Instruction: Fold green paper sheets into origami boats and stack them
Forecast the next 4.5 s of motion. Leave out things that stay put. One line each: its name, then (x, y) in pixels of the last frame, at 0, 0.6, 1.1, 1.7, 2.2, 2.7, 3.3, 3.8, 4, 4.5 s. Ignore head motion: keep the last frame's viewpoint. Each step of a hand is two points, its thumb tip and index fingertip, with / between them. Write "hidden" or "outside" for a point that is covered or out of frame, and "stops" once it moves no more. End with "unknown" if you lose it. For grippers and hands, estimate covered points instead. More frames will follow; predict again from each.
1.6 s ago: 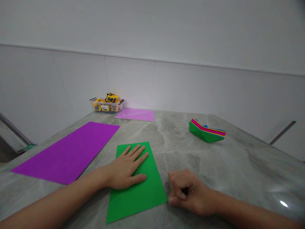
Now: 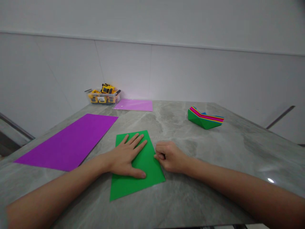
right hand: (159, 157)/(165, 160) (154, 147)/(158, 150) (152, 139)/(153, 142) (149, 132)/(148, 134) (149, 138)/(148, 141) (157, 156)/(156, 160) (173, 192)/(170, 202) (177, 193)/(168, 195) (176, 193)/(168, 195) (171, 182)/(167, 186)

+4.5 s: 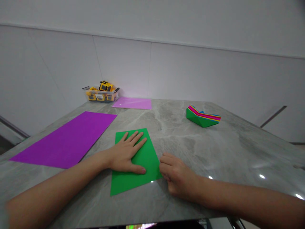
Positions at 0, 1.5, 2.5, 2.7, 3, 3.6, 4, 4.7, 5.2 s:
green paper sheet: (135, 159) (135, 159) (135, 159) (135, 159) (135, 159) (150, 157) (167, 158) stops
right hand: (170, 178)/(166, 182) (146, 130)/(145, 132) (158, 159)/(161, 164) (166, 172)/(165, 180) (175, 185)/(171, 196) (165, 155)/(164, 152) (157, 150)/(153, 150) (148, 137)/(147, 138) (149, 129)/(148, 130)

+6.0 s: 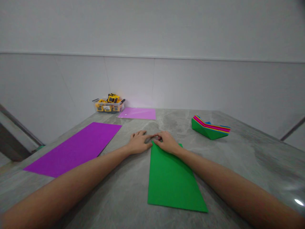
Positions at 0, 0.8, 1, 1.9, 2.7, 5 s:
left hand: (152, 144)/(154, 136) (150, 139)/(151, 136) (150, 140)/(151, 138) (150, 141)/(151, 142) (149, 146)/(149, 151) (172, 221)/outside

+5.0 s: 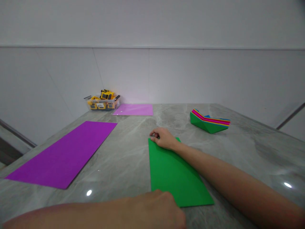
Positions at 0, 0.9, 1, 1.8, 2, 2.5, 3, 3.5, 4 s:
green paper sheet: (173, 172) (169, 162) (169, 162) (163, 141) (154, 139) (150, 153) (156, 146) (150, 163) (149, 174)
left hand: (171, 225)/outside (170, 164)/(158, 139) (170, 163)/(157, 138) (131, 134)/(138, 132) (130, 133)/(132, 132) (127, 132)/(126, 139) (139, 144)/(141, 146) (145, 151)/(144, 155) (143, 154)/(144, 142)
right hand: (152, 139)/(150, 137) (176, 133)/(177, 134) (172, 137)/(177, 136) (182, 123)/(183, 123) (175, 129)/(179, 125) (170, 135)/(172, 140) (187, 127)/(175, 125) (170, 174)/(159, 143) (159, 179)/(143, 161)

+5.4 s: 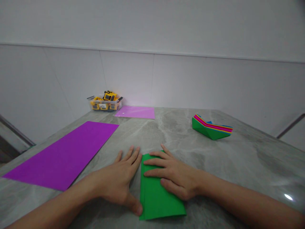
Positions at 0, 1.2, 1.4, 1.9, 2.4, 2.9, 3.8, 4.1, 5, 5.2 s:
left hand: (139, 208)/(145, 154) (136, 174)/(137, 145) (138, 167)/(136, 142) (140, 167)/(139, 145) (140, 165)/(141, 155) (140, 166)/(141, 155) (139, 159)/(139, 150) stops
right hand: (162, 186)/(144, 177) (156, 186)/(150, 161) (155, 185)/(149, 161) (155, 186)/(145, 163) (155, 185)/(146, 162) (155, 184)/(146, 161) (156, 185)/(145, 161) (155, 185)/(145, 161) (155, 182)/(146, 160) (155, 181)/(146, 160)

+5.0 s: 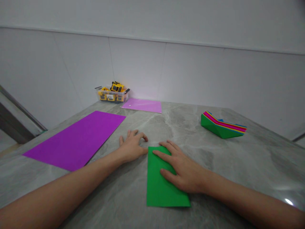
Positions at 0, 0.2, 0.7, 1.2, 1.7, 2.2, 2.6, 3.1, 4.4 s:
green paper sheet: (165, 176) (164, 176) (165, 176) (165, 176) (165, 176) (166, 175) (167, 174) (162, 175) (170, 192)
left hand: (148, 150)/(147, 142) (148, 150)/(147, 142) (148, 151)/(147, 142) (160, 190)/(161, 153) (163, 202)/(162, 153) (163, 202)/(160, 155) (162, 198)/(161, 150) (162, 148)/(159, 160) (165, 162)/(147, 179)
right hand: (162, 173)/(153, 152) (162, 173)/(153, 152) (163, 173)/(153, 152) (162, 173)/(153, 151) (158, 191)/(154, 157) (169, 168)/(172, 145) (169, 170)/(169, 169) (170, 176)/(168, 179) (177, 159)/(181, 178)

